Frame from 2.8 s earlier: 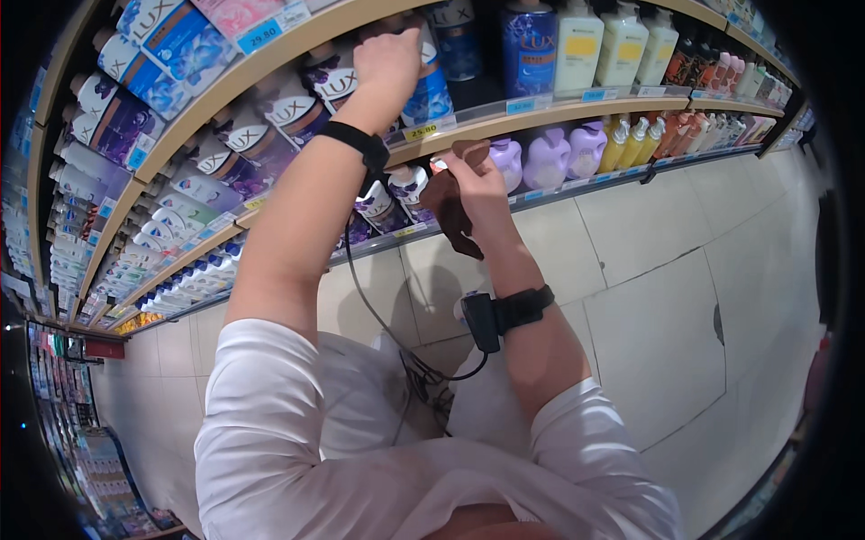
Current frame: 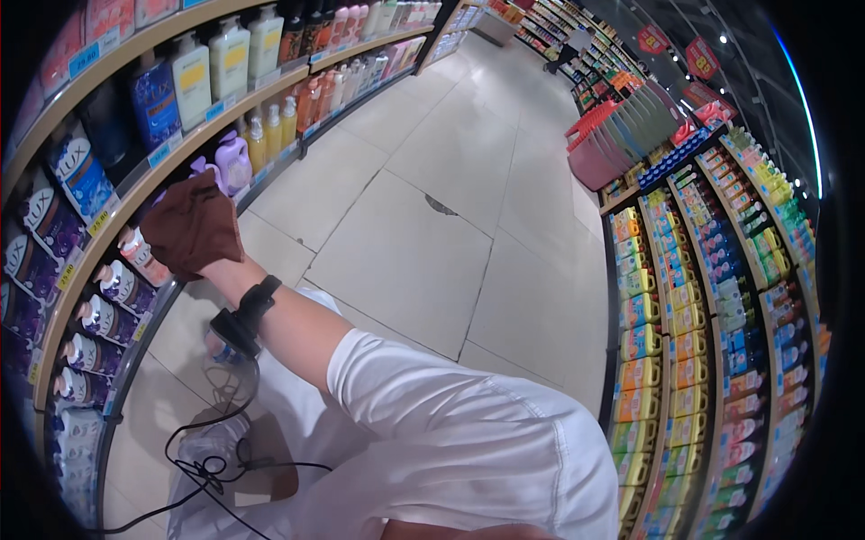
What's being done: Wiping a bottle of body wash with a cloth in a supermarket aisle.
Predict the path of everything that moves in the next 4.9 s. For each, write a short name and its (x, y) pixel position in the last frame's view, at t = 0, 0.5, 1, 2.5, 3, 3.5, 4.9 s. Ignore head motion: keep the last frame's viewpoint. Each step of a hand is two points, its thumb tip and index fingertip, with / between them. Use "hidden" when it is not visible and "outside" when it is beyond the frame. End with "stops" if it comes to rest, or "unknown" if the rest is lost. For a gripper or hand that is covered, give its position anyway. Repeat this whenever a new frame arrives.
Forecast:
blue and white LUX body wash bottle: (224, 346) (224, 346) (224, 346) (224, 346) (224, 346) (222, 351) (106, 363)
brown cloth: (192, 227) (165, 242) (187, 231) (252, 192) (225, 306) (239, 337) (93, 322)
left hand: (140, 356)/(134, 340) (147, 417)/(139, 400) (34, 364)/(22, 348) (179, 430)/(173, 414) (188, 404)/(181, 389) unknown
right hand: (174, 217)/(178, 202) (180, 227)/(174, 237) (148, 230)/(165, 228) (210, 294)/(221, 291) (182, 316)/(208, 295) (224, 342)/(216, 332) (51, 328)/(44, 300)

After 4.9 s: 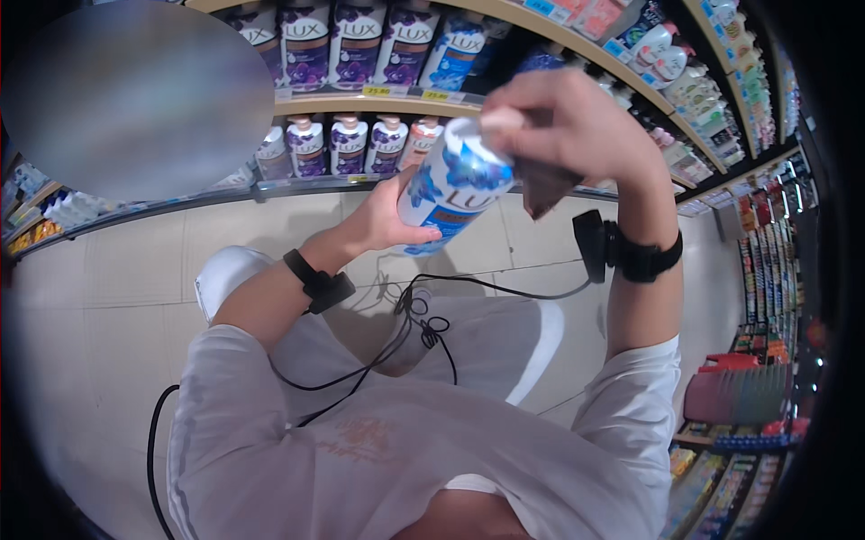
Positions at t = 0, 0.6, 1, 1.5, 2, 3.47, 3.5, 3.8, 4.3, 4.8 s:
blue and white LUX body wash bottle: (453, 186) (347, 115) (350, 114) (342, 100) (337, 131) (308, 154) (307, 155) (306, 153) (316, 154) (324, 153)
brown cloth: (543, 182) (437, 182) (449, 153) (443, 138) (405, 109) (372, 145) (370, 143) (363, 150) (368, 150) (366, 159)
left hand: (437, 237)/(442, 173) (346, 121)/(392, 119) (306, 121)/(369, 129) (278, 101)/(362, 92) (297, 126)/(345, 100) (285, 145)/(323, 121) (285, 145)/(323, 121) (284, 144)/(320, 123) (297, 145)/(333, 128) (302, 144)/(334, 127)
right hand: (503, 138)/(497, 117) (442, 142)/(430, 128) (477, 128)/(445, 114) (419, 107)/(413, 90) (389, 138)/(398, 103) (355, 177)/(353, 157) (357, 175)/(355, 156) (354, 176)/(348, 160) (361, 167)/(361, 139) (356, 191)/(349, 162)

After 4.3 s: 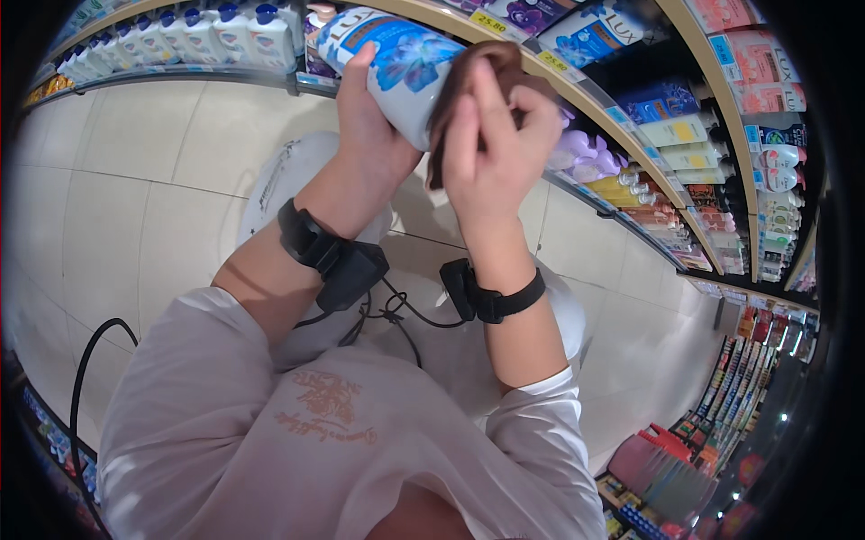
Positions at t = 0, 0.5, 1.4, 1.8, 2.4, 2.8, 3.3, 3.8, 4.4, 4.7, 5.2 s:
blue and white LUX body wash bottle: (396, 67) (404, 69) (407, 77) (409, 84) (414, 89) (410, 85) (423, 88) (426, 94) (434, 79) (443, 73) (369, 70)
brown cloth: (473, 94) (466, 106) (473, 113) (475, 126) (481, 135) (475, 143) (487, 150) (485, 152) (474, 168) (472, 179) (395, 162)
left hand: (367, 44)/(426, 40) (375, 45)/(429, 41) (374, 43)/(431, 35) (374, 46)/(424, 42) (385, 48)/(433, 51) (389, 48)/(436, 49) (394, 48)/(437, 48) (392, 49)/(440, 50) (397, 41)/(441, 49) (416, 33)/(465, 43) (334, 41)/(382, 43)
right hand: (451, 112)/(472, 75) (430, 141)/(442, 100) (438, 117)/(488, 62) (478, 88)/(491, 70) (479, 101)/(495, 79) (480, 109)/(500, 85) (509, 109)/(503, 94) (493, 106)/(495, 79) (509, 113)/(507, 86) (500, 108)/(521, 92) (368, 141)/(467, 60)

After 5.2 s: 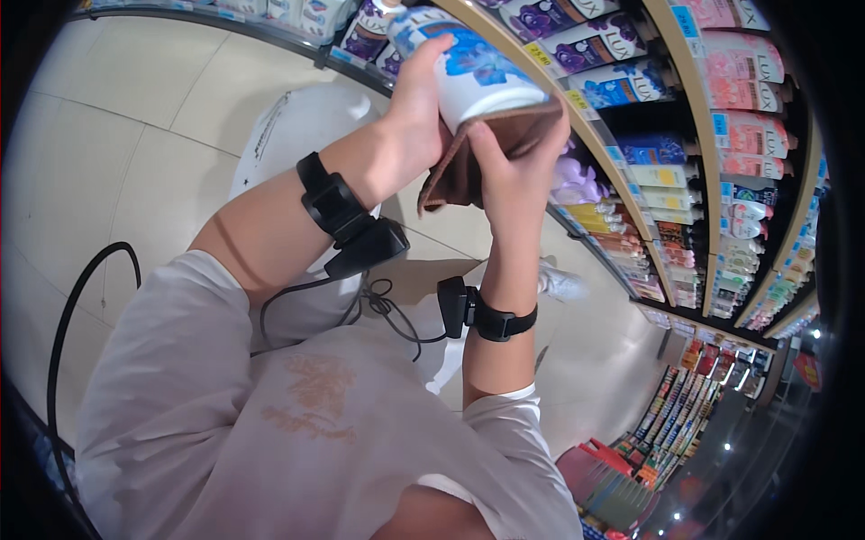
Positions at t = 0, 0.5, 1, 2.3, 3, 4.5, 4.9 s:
blue and white LUX body wash bottle: (466, 70) (465, 63) (462, 74) (476, 72) (507, 91) (526, 116) (529, 118)
brown cloth: (473, 155) (465, 154) (459, 175) (489, 169) (513, 176) (540, 201) (535, 201)
left hand: (450, 34)/(481, 51) (430, 21)/(468, 32) (419, 24)/(464, 31) (455, 35)/(503, 53) (496, 54)/(530, 74) (522, 76)/(550, 94) (521, 76)/(546, 92)
right hand: (462, 131)/(548, 92) (449, 142)/(547, 86) (455, 152)/(540, 87) (524, 97)/(545, 96) (574, 129)/(583, 121) (576, 161)/(588, 158) (564, 158)/(582, 158)

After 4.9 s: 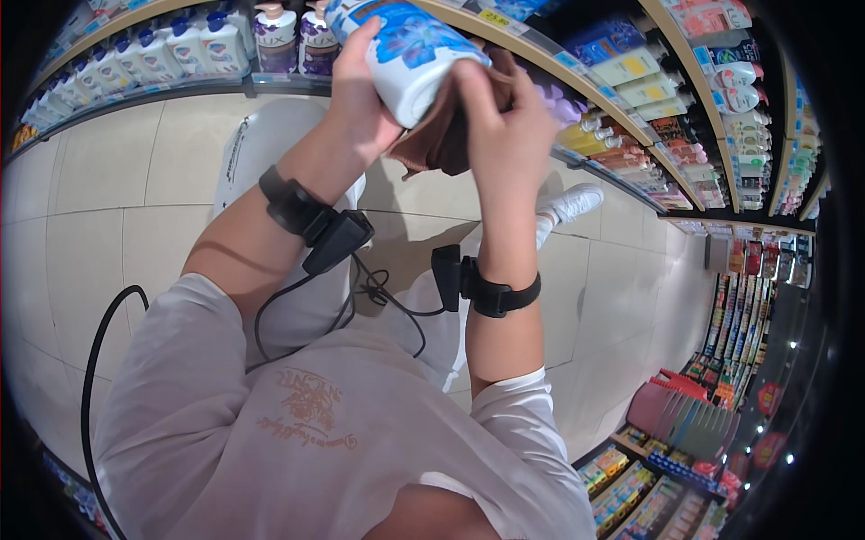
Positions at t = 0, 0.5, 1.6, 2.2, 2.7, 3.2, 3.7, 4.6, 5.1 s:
blue and white LUX body wash bottle: (408, 51) (391, 46) (412, 57) (422, 65) (421, 65) (412, 64) (405, 56) (407, 52) (418, 19)
brown cloth: (443, 132) (412, 134) (450, 142) (421, 152) (417, 161) (414, 152) (434, 148) (442, 143) (412, 166)
left hand: (372, 16)/(417, 18) (365, 17)/(410, 21) (367, 21)/(433, 15) (389, 33)/(427, 38) (386, 28)/(425, 38) (389, 31)/(426, 40) (389, 28)/(423, 36) (380, 16)/(421, 22) (408, 50)/(404, 15)
right hand: (445, 70)/(483, 64) (396, 77)/(482, 46) (485, 61)/(480, 52) (413, 115)/(474, 85) (413, 115)/(469, 84) (394, 123)/(500, 79) (479, 60)/(493, 69) (500, 69)/(475, 65) (513, 91)/(466, 67)

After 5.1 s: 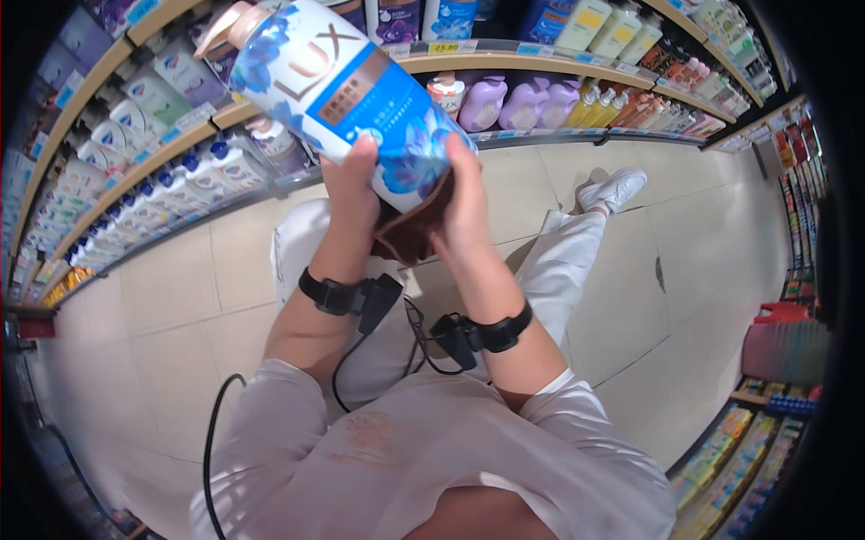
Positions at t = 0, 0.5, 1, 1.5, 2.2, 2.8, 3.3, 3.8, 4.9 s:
blue and white LUX body wash bottle: (358, 105) (379, 113) (324, 119) (343, 127) (379, 122) (340, 119) (379, 128) (357, 118) (398, 158)
brown cloth: (412, 227) (474, 189) (490, 182) (511, 206) (488, 202) (454, 182) (476, 182) (442, 195) (505, 184)
left hand: (360, 138)/(350, 103) (377, 147)/(385, 109) (279, 124)/(338, 91) (290, 123)/(362, 96) (347, 137)/(379, 99) (313, 143)/(343, 96) (321, 122)/(393, 100) (314, 127)/(358, 92) (306, 124)/(369, 94)
right hand: (461, 125)/(422, 120) (504, 112)/(472, 110) (528, 176)/(481, 150) (530, 195)/(503, 169) (430, 182)/(465, 143) (384, 177)/(437, 111) (424, 151)/(454, 121) (413, 167)/(438, 142) (478, 158)/(493, 146)

